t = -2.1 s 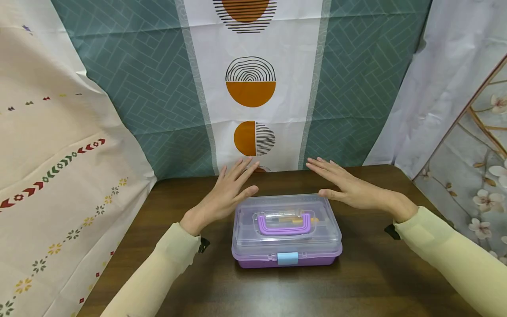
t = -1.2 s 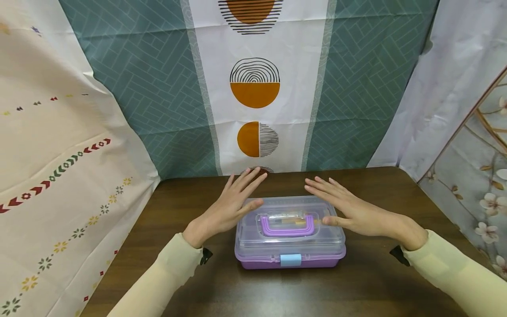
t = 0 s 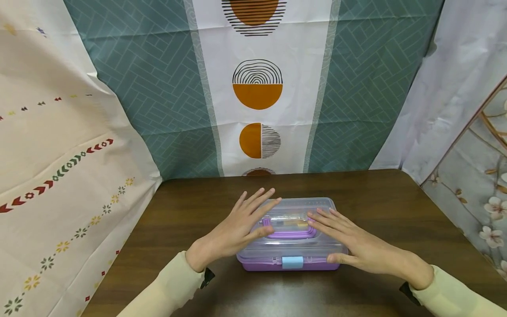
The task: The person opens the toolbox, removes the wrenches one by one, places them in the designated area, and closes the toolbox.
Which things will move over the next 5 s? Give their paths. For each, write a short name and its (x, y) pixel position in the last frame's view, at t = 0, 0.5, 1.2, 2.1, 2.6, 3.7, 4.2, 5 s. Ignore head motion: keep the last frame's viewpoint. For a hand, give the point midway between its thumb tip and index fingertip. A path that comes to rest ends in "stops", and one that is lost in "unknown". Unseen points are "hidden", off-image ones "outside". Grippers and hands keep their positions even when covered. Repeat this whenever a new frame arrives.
left hand: (275, 214) (279, 223) (287, 233) (304, 277) (303, 279) (304, 280) (305, 279) (300, 270)

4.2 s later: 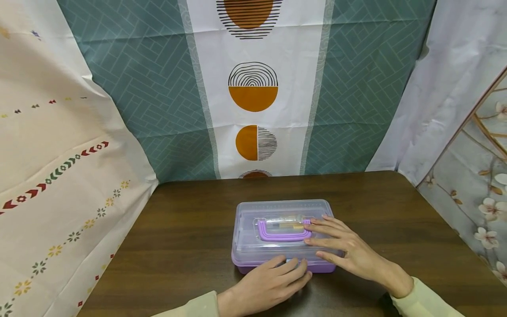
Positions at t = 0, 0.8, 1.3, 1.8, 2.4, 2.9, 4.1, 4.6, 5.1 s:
left hand: (301, 282) (296, 273) (301, 272) (301, 273) (296, 279) (297, 280) (296, 282) (296, 290) (299, 305)

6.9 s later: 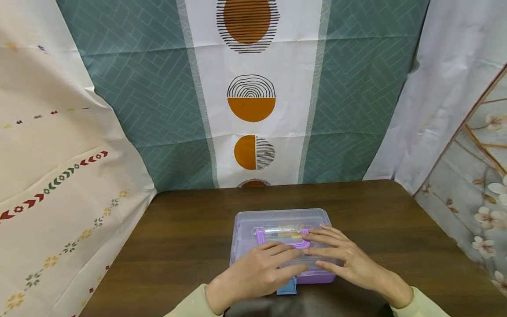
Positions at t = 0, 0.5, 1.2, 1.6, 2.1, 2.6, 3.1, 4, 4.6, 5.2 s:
left hand: (298, 270) (287, 261) (264, 258) (260, 257) (259, 258) (258, 259) (258, 258) (258, 251) (257, 243) (256, 236)
right hand: (309, 258) (309, 258) (308, 258) (308, 259) (309, 259) (310, 258) (310, 257) (310, 250) (310, 241) (309, 229)

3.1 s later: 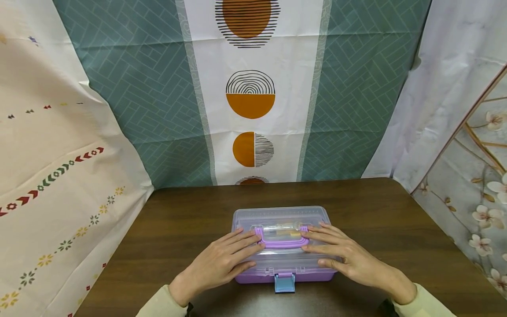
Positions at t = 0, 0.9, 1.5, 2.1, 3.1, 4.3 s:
left hand: (257, 256) (257, 250) (257, 241) (255, 234) (253, 239) (221, 223)
right hand: (309, 256) (309, 248) (309, 240) (309, 228) (308, 236) (315, 238)

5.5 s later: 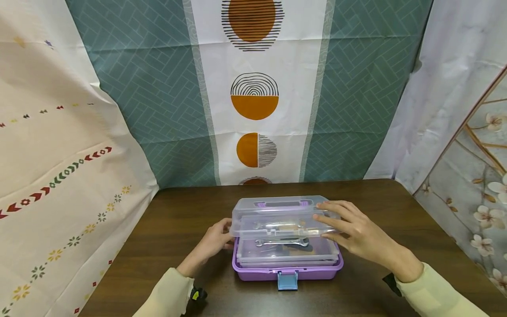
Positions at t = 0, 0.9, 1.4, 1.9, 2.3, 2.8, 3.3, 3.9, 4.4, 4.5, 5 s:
purple plastic toolbox with clear lid: (286, 238) (286, 236) (286, 232) (286, 230) (286, 228) stops
right hand: (317, 227) (314, 212) (314, 200) (311, 189) (309, 184) (309, 180) (310, 180) (311, 180) (317, 177) (320, 176) (321, 173)

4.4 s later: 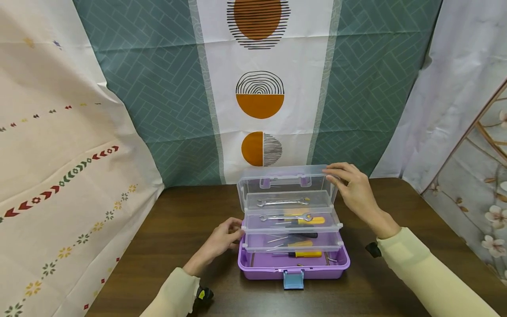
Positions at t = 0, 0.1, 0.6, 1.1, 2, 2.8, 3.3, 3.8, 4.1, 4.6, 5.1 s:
right hand: (324, 176) (326, 175) (328, 172) (328, 173) (329, 173) (327, 173) (324, 172) (320, 173) (320, 178) (319, 182) (318, 185)

